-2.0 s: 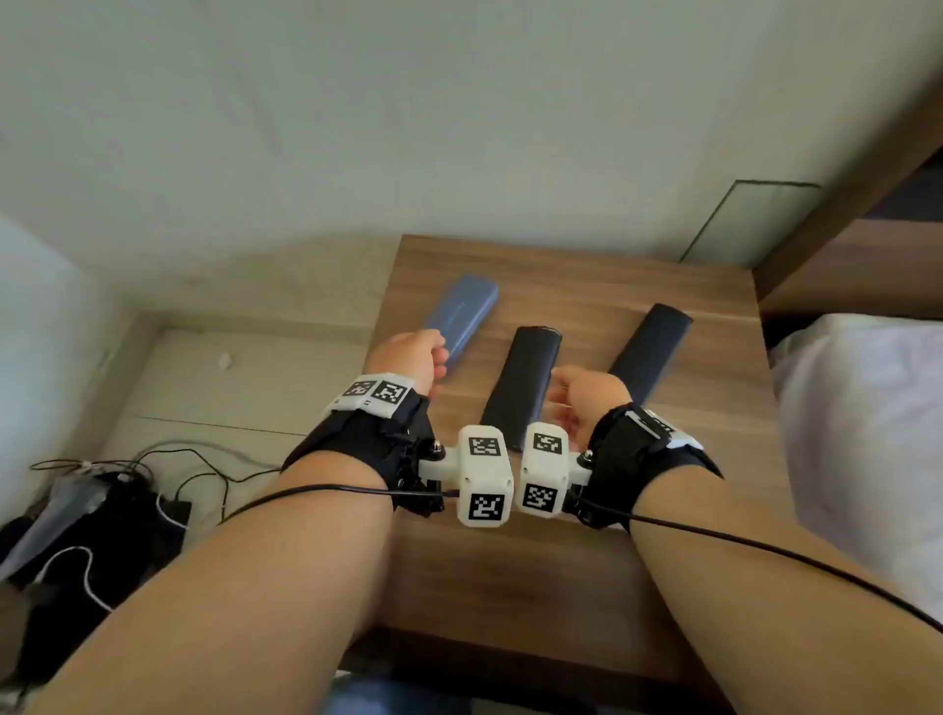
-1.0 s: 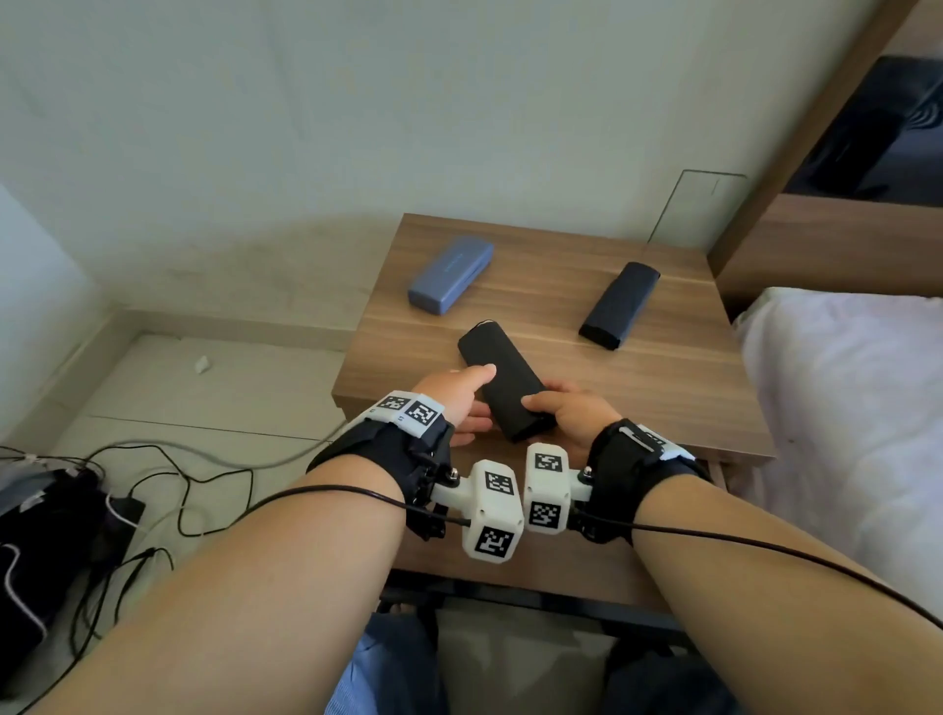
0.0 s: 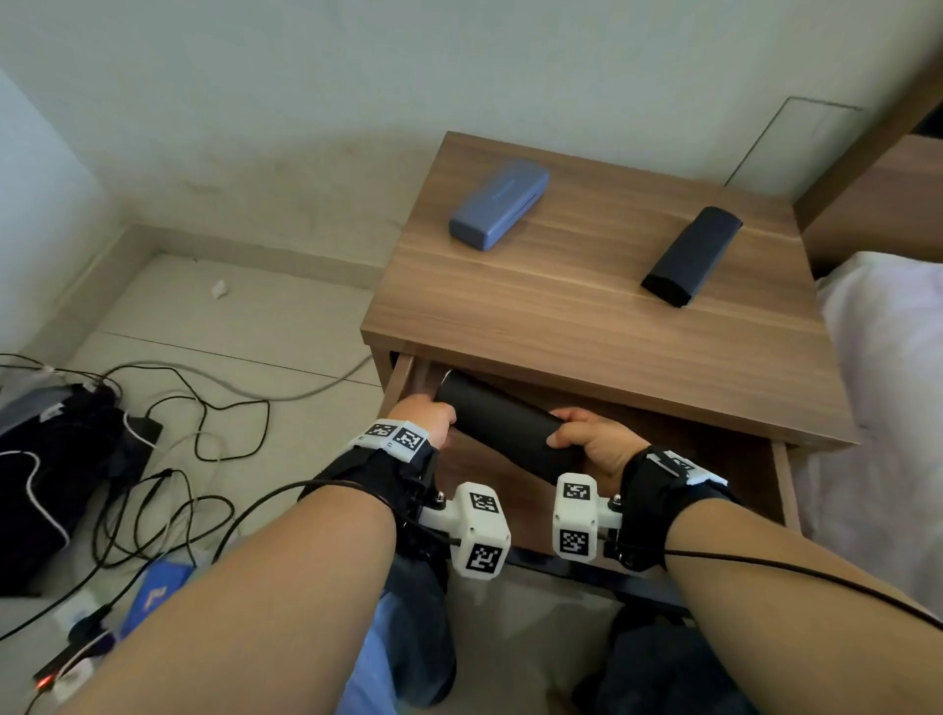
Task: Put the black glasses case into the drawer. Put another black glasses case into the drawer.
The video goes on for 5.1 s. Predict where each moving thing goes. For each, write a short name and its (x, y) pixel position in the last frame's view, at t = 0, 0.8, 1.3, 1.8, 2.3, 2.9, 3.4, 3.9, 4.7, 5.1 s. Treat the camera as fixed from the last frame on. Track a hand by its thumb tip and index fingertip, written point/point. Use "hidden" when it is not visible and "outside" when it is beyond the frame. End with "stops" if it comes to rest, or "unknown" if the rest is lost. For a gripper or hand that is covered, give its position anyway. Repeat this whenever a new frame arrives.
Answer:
smooth black glasses case: (505, 425) (488, 392) (490, 388) (491, 384) (491, 384) (491, 384) (491, 384) (491, 384) hidden hidden
angular black glasses case: (693, 255) (693, 255) (693, 255) (693, 255) (693, 255) (693, 255) (687, 250) (569, 283) (495, 406) (493, 414)
left hand: (457, 414)/(450, 409) (448, 393)/(438, 412) (457, 397)/(445, 413) (446, 385)/(436, 388) (477, 343)/(478, 362) (526, 285)/(512, 294) (508, 295)/(497, 303) (489, 305)/(492, 320) (447, 378)/(439, 385) (452, 394)/(435, 389)
right hand: (549, 444)/(540, 420) (509, 390)/(505, 401) unknown

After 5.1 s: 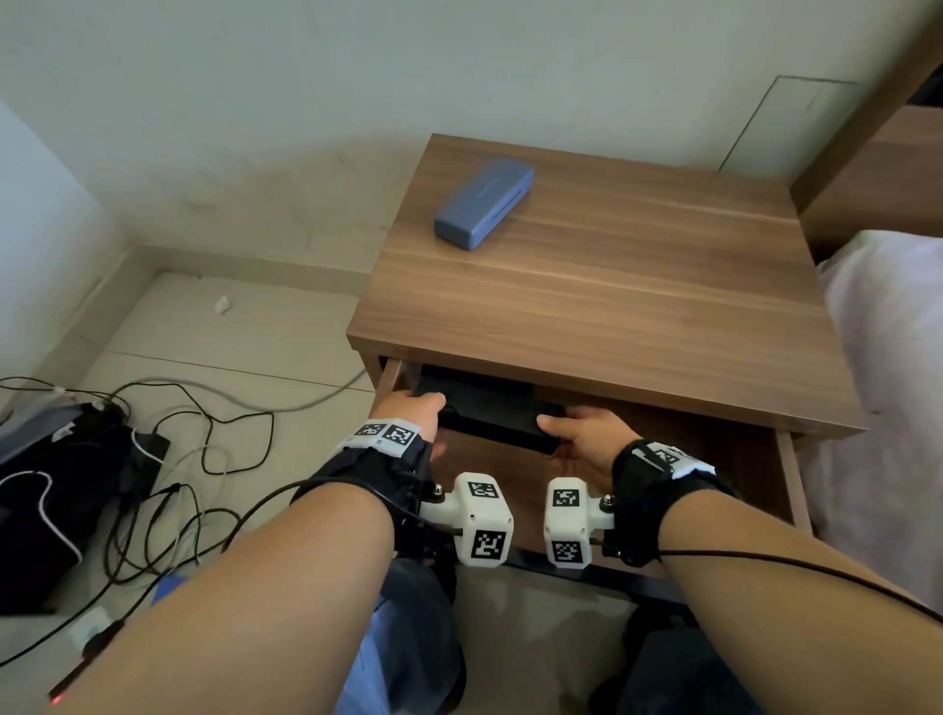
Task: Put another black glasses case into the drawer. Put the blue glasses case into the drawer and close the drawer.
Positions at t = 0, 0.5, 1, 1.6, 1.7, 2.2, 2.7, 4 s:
blue glasses case: (483, 202) (483, 202) (483, 202) (483, 202) (483, 202) (483, 202) (483, 202) (479, 276)
left hand: (442, 396)/(427, 392) (450, 399)/(442, 405) (450, 413)/(445, 414) (468, 399)/(468, 413) (469, 397)/(470, 410) (457, 348)/(462, 356) (397, 268)/(405, 262) (405, 292)/(403, 287)
right hand: (537, 424)/(543, 421) (518, 415)/(537, 414) (514, 418)/(523, 420) (533, 416)/(530, 401) (531, 415)/(528, 398) (508, 350)/(504, 347) (472, 243)/(503, 226) (485, 317)/(501, 245)

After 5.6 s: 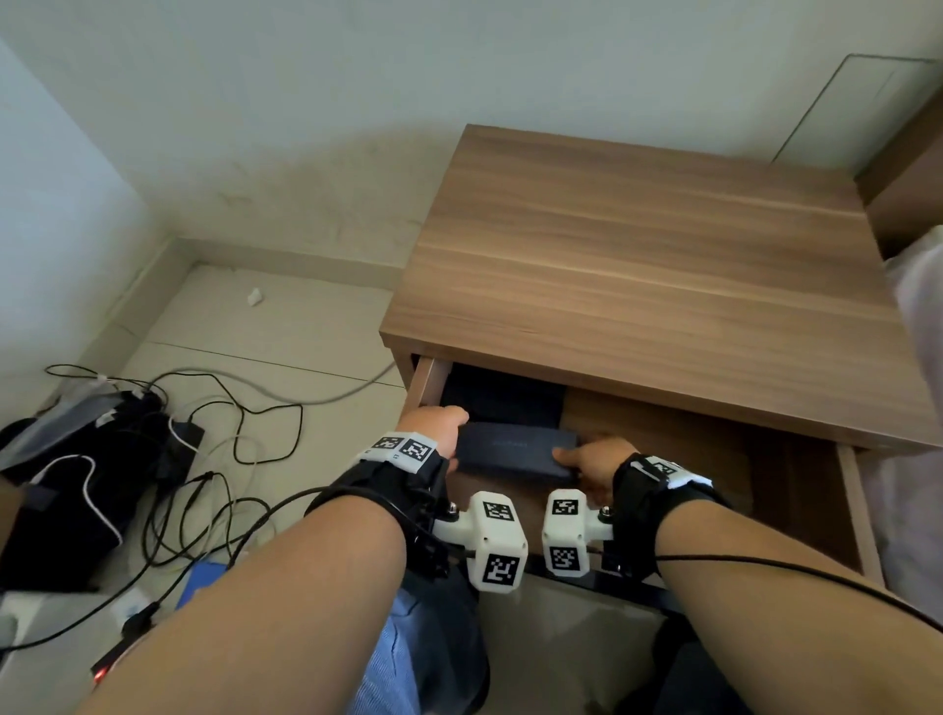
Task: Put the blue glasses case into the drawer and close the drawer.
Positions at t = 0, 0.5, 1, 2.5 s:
blue glasses case: (511, 451) (499, 436) (526, 475) (526, 475)
wooden nightstand drawer: (626, 486) (626, 486) (626, 486) (633, 432)
right hand: (549, 451)/(559, 460) (533, 455)/(538, 457) (536, 466)/(546, 447) (568, 461)/(579, 401)

